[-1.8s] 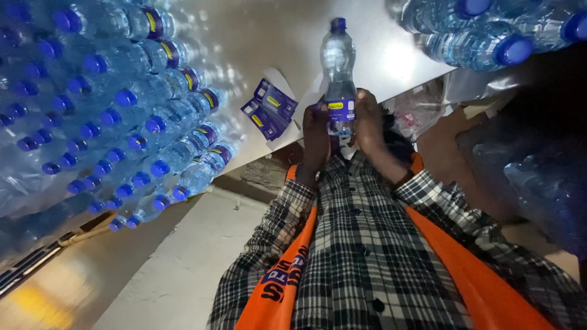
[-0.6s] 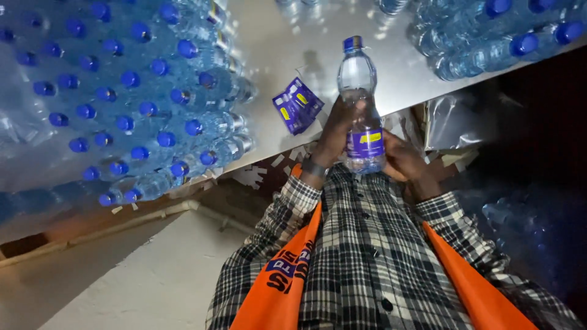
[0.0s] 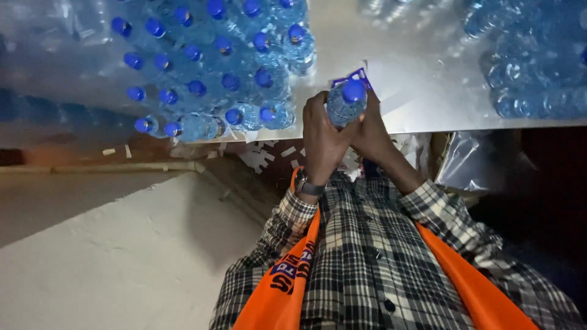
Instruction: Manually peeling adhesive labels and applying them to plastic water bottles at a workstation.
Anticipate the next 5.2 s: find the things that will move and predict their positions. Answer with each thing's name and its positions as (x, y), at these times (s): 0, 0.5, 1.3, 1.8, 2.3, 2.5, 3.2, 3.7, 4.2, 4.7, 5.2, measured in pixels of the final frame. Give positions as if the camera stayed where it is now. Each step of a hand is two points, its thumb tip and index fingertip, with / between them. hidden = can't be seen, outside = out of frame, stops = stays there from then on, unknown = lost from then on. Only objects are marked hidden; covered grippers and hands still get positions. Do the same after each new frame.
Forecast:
clear water bottle with blue cap: (347, 104) (278, 115) stops
purple and yellow adhesive label: hidden hidden (363, 91) (384, 110) (374, 115) (385, 111) (447, 107) (418, 126) (410, 133) (425, 94) (366, 129)
left hand: (363, 113)/(327, 92) (322, 139)/(303, 124) (337, 118)/(327, 105) (372, 100)/(377, 99) (360, 97)/(363, 95) (377, 104)/(384, 100) (390, 145)/(381, 137) (416, 127)/(422, 121) (380, 107)/(384, 101) (417, 137)/(417, 99) outside
right hand: (326, 120)/(346, 83) (336, 91)/(339, 66) (374, 87)/(373, 85) (387, 112)/(382, 110) (388, 112)/(387, 116) (387, 113)/(384, 119) (461, 112)/(463, 115) (423, 130)/(425, 117) (432, 126)/(424, 132) (426, 116)/(437, 106) (390, 131)/(392, 131)

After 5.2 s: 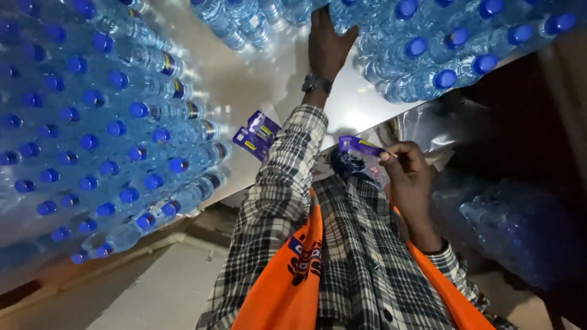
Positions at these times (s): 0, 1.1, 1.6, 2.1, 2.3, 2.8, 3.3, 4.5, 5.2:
clear water bottle with blue cap: (343, 14) (386, 103) (387, 104) (380, 111) (377, 115) (392, 120) (368, 144) (329, 127) (329, 127)
purple and yellow adhesive label: (363, 148) (364, 137) (365, 138) (365, 134) (369, 138) (371, 158) hidden hidden hidden
purple and yellow adhesive label: hidden hidden hidden hidden hidden hidden hidden (364, 113) (380, 116)
left hand: (357, 24)/(330, 5) (354, 128)/(346, 135) (357, 126)/(351, 131) (350, 129)/(344, 126) (345, 111)/(360, 110) (396, 115)/(375, 92) (370, 152)/(346, 121) (347, 157)/(339, 143) (360, 127)/(360, 122)
right hand: (385, 153)/(387, 153) (380, 131)/(379, 141) (384, 135)/(385, 131) (387, 123)/(377, 122) (386, 127)/(364, 134) (354, 169)/(360, 135) (342, 150)/(357, 127) (383, 119)/(381, 126) (391, 117)/(393, 120)

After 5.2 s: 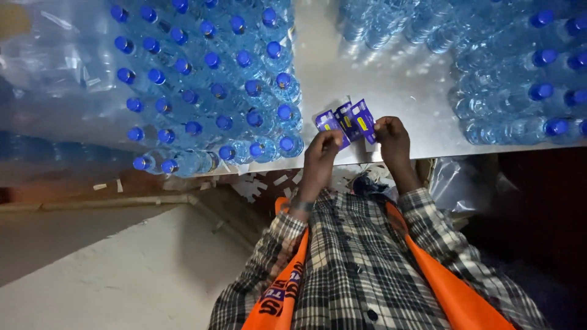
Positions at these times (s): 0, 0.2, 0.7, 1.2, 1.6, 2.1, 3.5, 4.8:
purple and yellow adhesive label: (363, 122) (371, 144) (386, 146) (409, 144) (400, 160) (417, 162) (465, 165) (352, 152)
left hand: (341, 137)/(342, 132) (370, 127)/(375, 120) (382, 134)/(385, 129) (366, 127)/(366, 130) (396, 145)/(397, 146) (419, 161)/(417, 135) (433, 150)/(423, 121) (345, 142)/(339, 145)
right hand: (373, 122)/(377, 124) (367, 149)/(367, 146) (397, 146)/(392, 146) (428, 146)/(426, 148) (409, 160)/(410, 161) (426, 167)/(428, 166) (468, 177)/(478, 175) (367, 148)/(369, 153)

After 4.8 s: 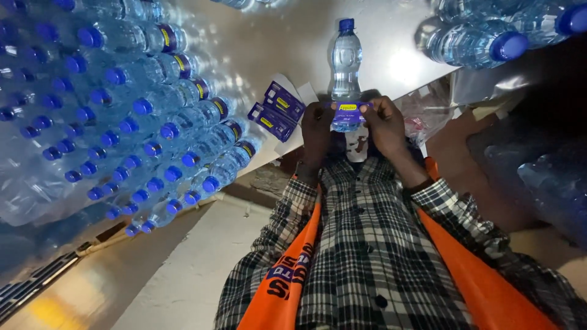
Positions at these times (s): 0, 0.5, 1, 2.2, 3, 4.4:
clear water bottle with blue cap: (346, 73) (345, 76) (345, 86) (241, 168) (200, 149) (189, 154)
purple and yellow adhesive label: hidden hidden hidden hidden (345, 74) (358, 74)
left hand: (336, 103)/(331, 107) (334, 101)/(331, 105) (332, 104)/(329, 102) (274, 159)/(249, 154) (296, 185)/(290, 177) (329, 129)/(332, 119)
right hand: (363, 104)/(367, 109) (358, 99)/(364, 105) (368, 93)/(362, 93) (357, 143)/(352, 113) (368, 79)/(376, 71) (372, 70)/(375, 69)

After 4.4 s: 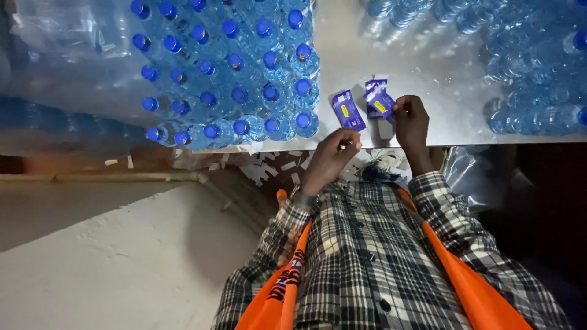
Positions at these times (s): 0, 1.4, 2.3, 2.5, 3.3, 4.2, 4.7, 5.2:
clear water bottle with blue cap: hidden hidden hidden hidden hidden (356, 89) (378, 68) (376, 68)
purple and yellow adhesive label: (382, 105) (433, 122) (436, 151) (434, 142) (410, 87) (362, 136) (375, 104) (373, 102)
left hand: (358, 140)/(360, 133) (389, 115)/(383, 120) (433, 144)/(439, 140) (428, 136)/(436, 135) (379, 96)/(355, 63) (365, 94)/(346, 101) (365, 98)/(356, 106) (367, 92)/(362, 97)
right hand: (395, 104)/(397, 104) (443, 130)/(448, 135) (451, 146)/(437, 135) (447, 145)/(440, 135) (424, 110)/(433, 109) (376, 131)/(381, 130) (391, 98)/(394, 104) (388, 93)/(391, 102)

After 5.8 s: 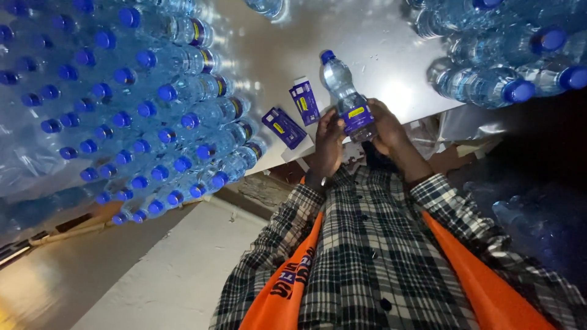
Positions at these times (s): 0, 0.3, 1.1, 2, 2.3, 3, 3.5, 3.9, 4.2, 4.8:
clear water bottle with blue cap: (347, 96) (357, 120) (316, 128) (325, 28) outside hidden hidden hidden hidden hidden
purple and yellow adhesive label: (357, 116) (364, 136) (336, 159) hidden hidden hidden hidden hidden hidden hidden
purple and yellow adhesive label: (305, 103) (305, 103) (305, 103) (305, 103) (305, 103) (316, 104) (279, 101) (180, 125) (234, 121) (218, 156)
left hand: (344, 115)/(339, 105) (350, 114)/(359, 109) (324, 130)/(309, 111) (346, 164)/(341, 145) (331, 205)/(324, 195) (348, 181)/(345, 161) (345, 157)/(346, 143) (363, 114)/(353, 103) (375, 125)/(373, 108) (354, 115)/(354, 113)
right hand: (370, 99)/(365, 98) (373, 139)/(362, 143) (340, 190)/(323, 171) (309, 44)/(327, 6) outside (358, 112)/(365, 115) (376, 96)/(373, 91) (393, 109)/(391, 93) (377, 118)/(375, 120) (380, 131)/(377, 130)

